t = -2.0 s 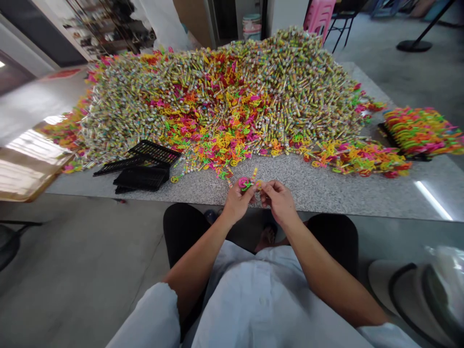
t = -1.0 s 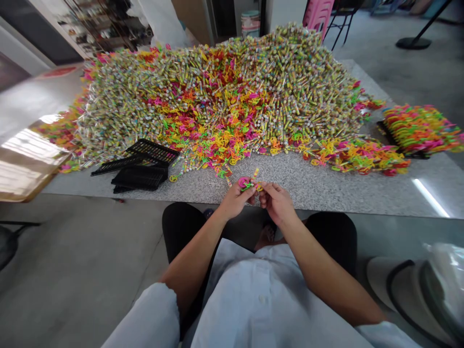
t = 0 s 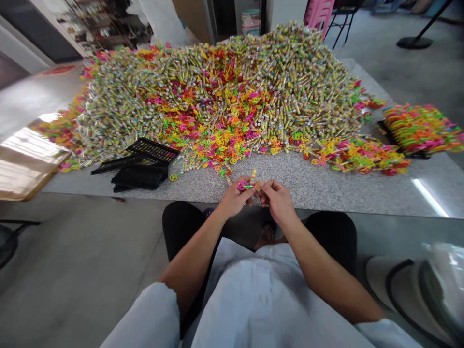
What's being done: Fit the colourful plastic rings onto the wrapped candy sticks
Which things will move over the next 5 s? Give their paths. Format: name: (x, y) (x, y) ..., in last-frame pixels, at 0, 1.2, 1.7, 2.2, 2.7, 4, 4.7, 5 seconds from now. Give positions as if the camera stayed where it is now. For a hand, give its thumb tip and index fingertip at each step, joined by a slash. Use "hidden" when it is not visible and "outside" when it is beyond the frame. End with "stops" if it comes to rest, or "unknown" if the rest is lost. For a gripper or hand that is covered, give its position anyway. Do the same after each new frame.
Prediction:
left hand: (257, 188)/(255, 184) (245, 182)/(247, 185) (249, 183)/(250, 188) (251, 185)/(252, 183) stops
right hand: (262, 182)/(263, 191) (257, 184)/(254, 189) (255, 187)/(253, 186) (256, 188)/(256, 183) (256, 189)/(256, 181) (253, 193)/(254, 185) stops

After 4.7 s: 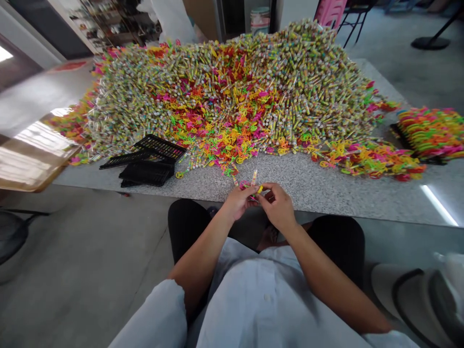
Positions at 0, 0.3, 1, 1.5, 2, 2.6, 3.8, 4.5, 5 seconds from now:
right hand: (259, 195)/(261, 186) (258, 196)/(260, 187) (263, 190)/(262, 193) (263, 191)/(263, 196) (265, 191)/(265, 198) (265, 193)/(265, 199) (268, 196)/(266, 193) (262, 193)/(263, 189) (261, 195)/(261, 188)

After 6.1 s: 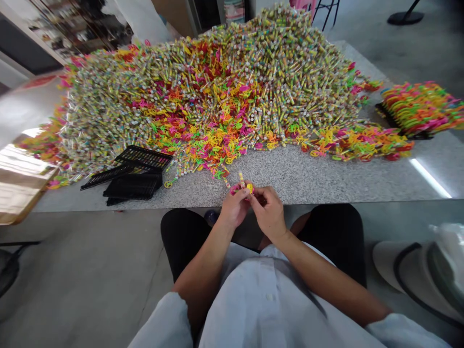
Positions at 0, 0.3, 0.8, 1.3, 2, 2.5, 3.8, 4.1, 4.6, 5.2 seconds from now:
small bunch of candy sticks with yellow, green and pink rings: (244, 189) (244, 189) (244, 200) (245, 201) (248, 208) (251, 206) (255, 208) (255, 208) (255, 211) (255, 212)
left hand: (250, 190)/(250, 186) (250, 189)/(250, 184) (247, 194)/(246, 186) (247, 195)/(245, 193) (245, 200)/(245, 198) (245, 200)/(242, 199) (248, 208)/(251, 205) (249, 209)/(252, 205) (251, 213)/(255, 211) (252, 214)/(251, 209)

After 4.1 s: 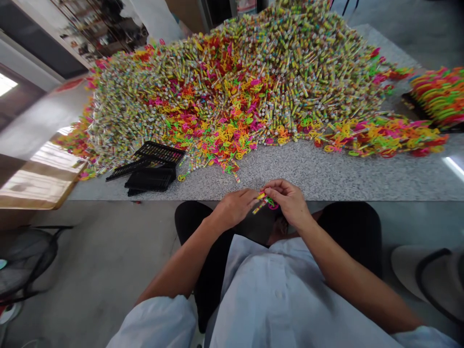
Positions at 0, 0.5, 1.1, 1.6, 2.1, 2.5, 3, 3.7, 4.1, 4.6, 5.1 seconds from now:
left hand: (258, 202)/(261, 199) (260, 206)/(264, 205) (261, 207)/(260, 203) (261, 208)/(263, 201) (258, 208)/(262, 201) (259, 206)/(258, 204) (259, 205)/(258, 205) (257, 196)/(256, 196) (261, 198)/(258, 198) (262, 194)/(262, 189) (266, 194)/(265, 191)
right hand: (266, 190)/(266, 188) (266, 192)/(266, 188) (261, 192)/(262, 191) (262, 191)/(265, 190) (261, 193)/(264, 192) (257, 197)/(258, 197) (258, 197)/(258, 197) (264, 196)/(258, 194) (267, 200)/(260, 200) (268, 193)/(262, 192) (270, 193)/(268, 192)

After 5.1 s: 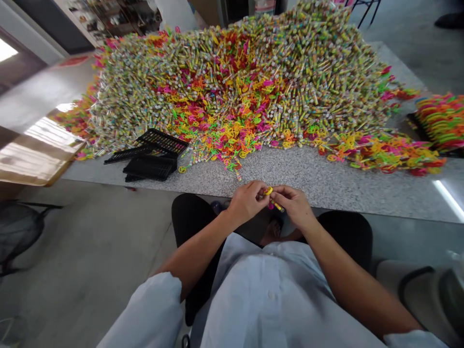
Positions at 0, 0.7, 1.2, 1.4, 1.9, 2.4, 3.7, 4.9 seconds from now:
small bunch of candy sticks with yellow, green and pink rings: (271, 198) (274, 200) (272, 203) (270, 204) (270, 204) (268, 203) (268, 203) (264, 185)
left hand: (267, 195)/(267, 191) (272, 196)/(272, 193) (269, 196)/(272, 195) (267, 196)/(270, 196) (267, 196)/(270, 195) (266, 195)/(267, 195) (264, 198)/(268, 196) (265, 177)/(263, 178)

